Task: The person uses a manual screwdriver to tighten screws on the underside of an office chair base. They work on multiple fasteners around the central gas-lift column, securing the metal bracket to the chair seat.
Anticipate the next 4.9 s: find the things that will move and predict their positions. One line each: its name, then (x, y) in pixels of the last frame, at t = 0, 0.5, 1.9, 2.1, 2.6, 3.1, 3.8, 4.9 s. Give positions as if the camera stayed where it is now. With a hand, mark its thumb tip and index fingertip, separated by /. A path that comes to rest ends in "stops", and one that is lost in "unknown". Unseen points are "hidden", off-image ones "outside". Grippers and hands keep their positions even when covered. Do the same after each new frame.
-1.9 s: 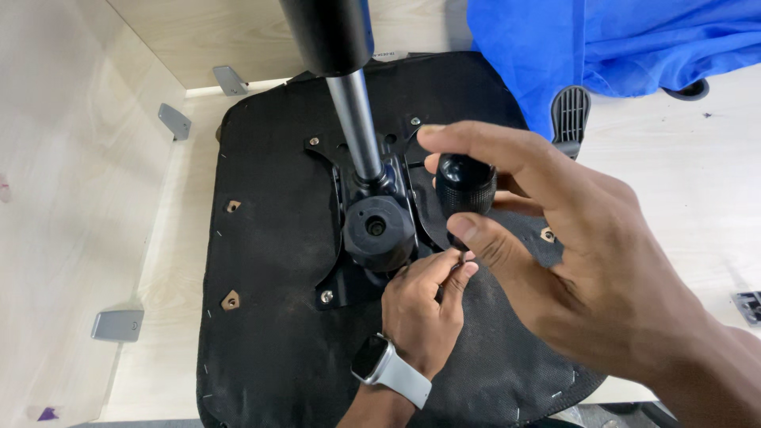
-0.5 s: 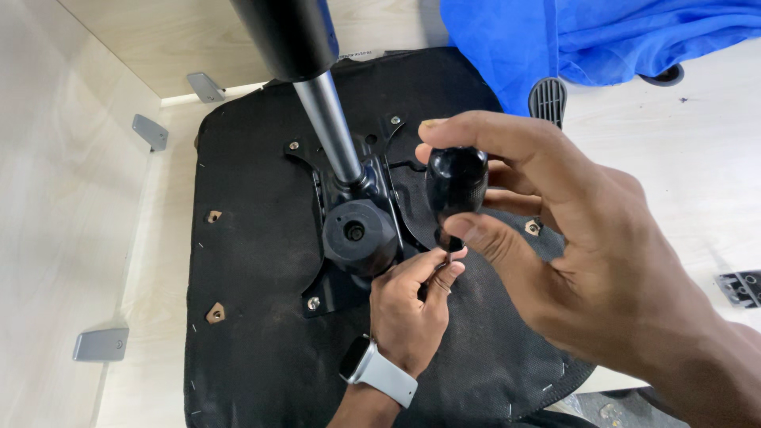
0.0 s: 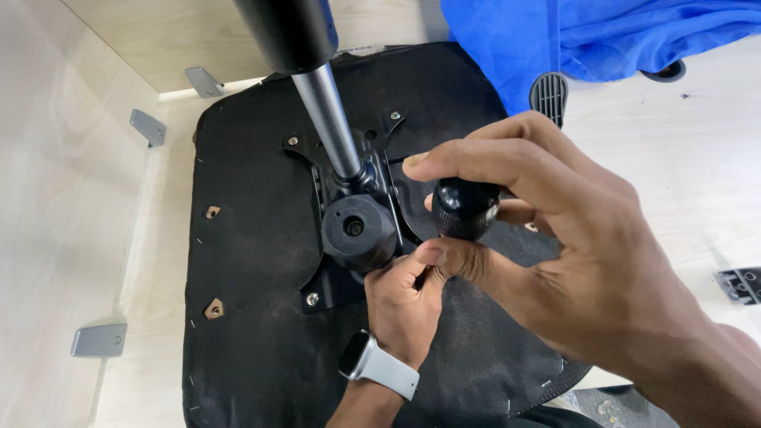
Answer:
black-handled screwdriver: (463, 214) (458, 192) (453, 199) (447, 197) (454, 193) (465, 185) (461, 185) (454, 183)
left hand: (451, 259)/(445, 253) (459, 262)/(455, 247) (446, 270)/(435, 277) (451, 266)/(449, 251) (453, 266)/(443, 258) (458, 268)/(446, 252) stops
right hand: (426, 256)/(416, 173) (469, 208)/(432, 137) (420, 250)/(428, 154) (428, 232)/(420, 151) (422, 233)/(429, 141) (462, 212)/(448, 118) (475, 196)/(447, 125) (439, 211)/(431, 133)

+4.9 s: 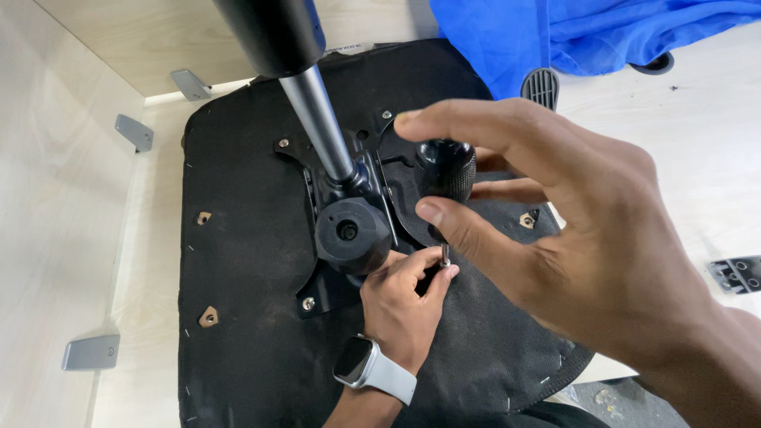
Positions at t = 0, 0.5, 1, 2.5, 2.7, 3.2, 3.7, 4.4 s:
black-handled screwdriver: (446, 183) (461, 189) (464, 182) (438, 191) (429, 186) (439, 202) (434, 193) (429, 199)
right hand: (431, 212)/(420, 133) (429, 222)/(434, 152) (473, 197)/(441, 119) (401, 224)/(405, 140) (417, 219)/(401, 129) (413, 235)/(408, 162) (438, 213)/(397, 133) (429, 222)/(378, 154)

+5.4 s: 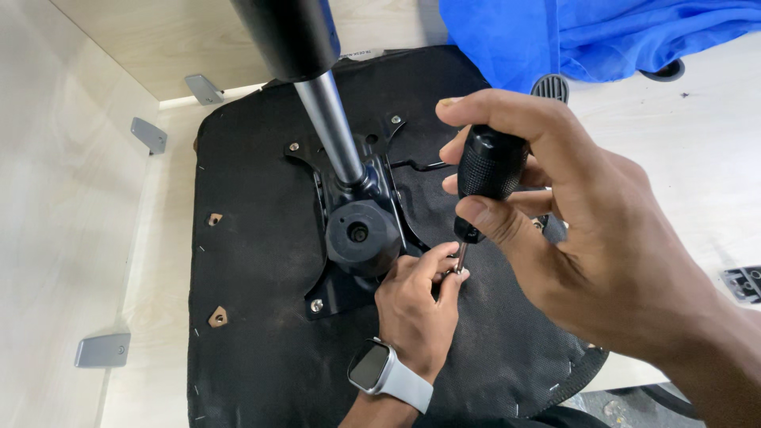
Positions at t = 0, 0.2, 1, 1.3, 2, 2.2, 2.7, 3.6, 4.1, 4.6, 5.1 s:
black-handled screwdriver: (485, 181) (501, 171) outside outside outside outside outside (677, 177) (533, 233) (411, 277) (345, 295)
silver screw: (457, 270) (459, 265) (570, 240) (638, 215) hidden hidden hidden hidden hidden hidden hidden
silver screw: (316, 306) (316, 306) (316, 306) (316, 306) (316, 306) (316, 306) (316, 306) (316, 306) (316, 306) (316, 306) (320, 336)
left hand: (459, 270)/(454, 246) (465, 265)/(453, 242) (577, 245)/(578, 228) (635, 226)/(634, 212) (597, 225)/(594, 229) (593, 224)/(589, 232) (616, 244)/(614, 205) (533, 368)/(510, 317) (410, 363)/(356, 323) (353, 348)/(312, 313) (339, 342)/(334, 331)
right hand: (463, 206)/(457, 109) (477, 195)/(481, 86) outside/(745, 100) outside (747, 131)/outside (739, 133)/outside (751, 110)/(751, 95) (645, 182)/(672, 81) (496, 246)/(507, 140) (391, 295)/(386, 206) (338, 309)/(331, 236)

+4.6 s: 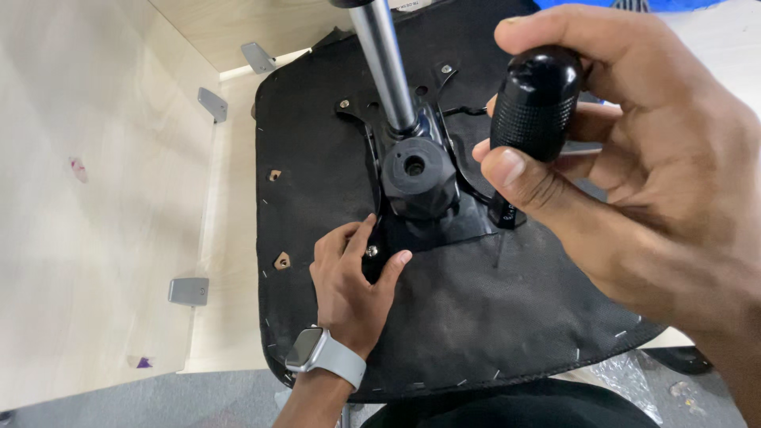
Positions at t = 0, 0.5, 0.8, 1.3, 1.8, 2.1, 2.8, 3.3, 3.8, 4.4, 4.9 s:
black-handled screwdriver: (529, 128) (454, 146) (448, 145) (455, 141) (421, 155) (414, 153) (391, 158) (370, 167) (370, 177) (346, 173) (367, 165)
silver screw: (372, 251) (382, 248) (388, 246) (396, 243) (378, 249) (371, 247) (373, 241) (368, 242) stops
left hand: (408, 256)/(371, 220) (396, 248)/(392, 238) (402, 253)/(398, 240) (406, 255)/(405, 236) (402, 256)/(399, 237) (398, 253)/(395, 235) stops
right hand: (501, 150)/(521, 43) (441, 164)/(452, 77) (434, 169)/(446, 83) (436, 161)/(463, 80) (413, 170)/(429, 101) (401, 173)/(422, 96) (377, 173)/(386, 93) (361, 181)/(354, 104) (352, 198)/(349, 134) (344, 188)/(321, 120) (357, 174)/(349, 128)

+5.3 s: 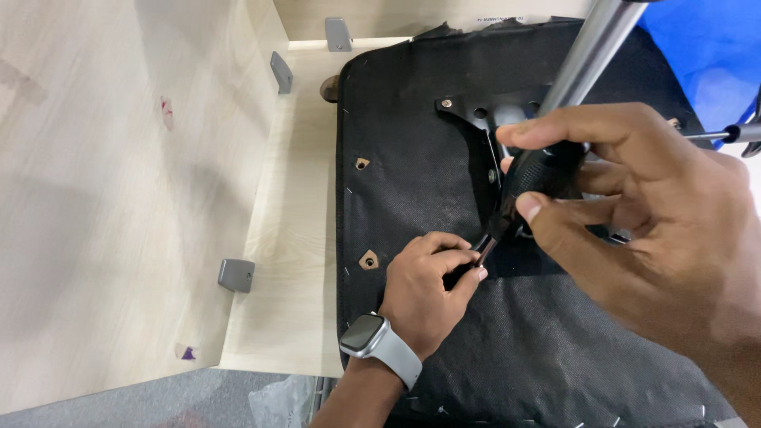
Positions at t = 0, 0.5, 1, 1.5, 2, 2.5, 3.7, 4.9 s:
black-handled screwdriver: (533, 181) (525, 170) (525, 181) (543, 185) (522, 184) (508, 197) (510, 199) (522, 196)
right hand: (535, 190)/(535, 132) (527, 188)/(548, 106) (515, 187)/(522, 154) (527, 196)/(542, 159) (531, 193)/(528, 136) (499, 193)/(502, 165) (503, 202)/(522, 146) (552, 204)/(515, 149)

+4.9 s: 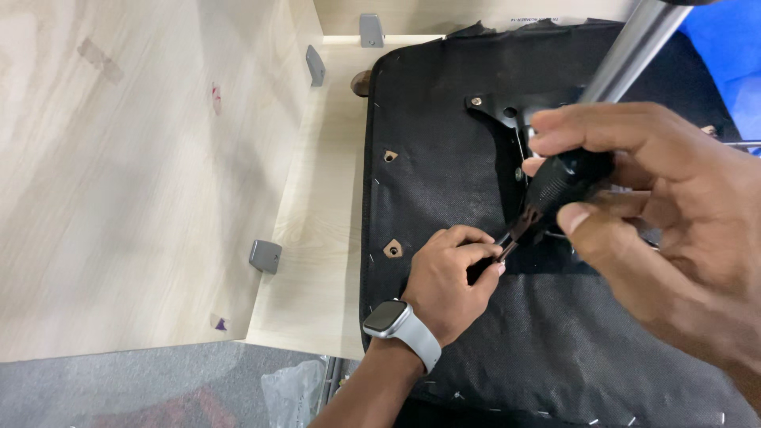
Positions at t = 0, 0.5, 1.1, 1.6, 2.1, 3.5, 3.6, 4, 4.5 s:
black-handled screwdriver: (554, 190) (560, 180) (542, 183) (557, 185) (550, 189) (565, 188) (566, 182) (580, 178) (569, 178)
left hand: (500, 266)/(499, 252) (502, 265)/(501, 252) (503, 265)/(500, 251) (501, 265)/(500, 251) (517, 256)/(508, 244) (509, 270)/(501, 254) stops
right hand: (583, 200)/(551, 144) (561, 185)/(564, 130) (536, 205)/(535, 151) (546, 209)/(560, 140) (567, 213)/(544, 158) (551, 214)/(555, 158) (561, 204)/(558, 149) (558, 208)/(575, 144) (581, 192)/(566, 131)

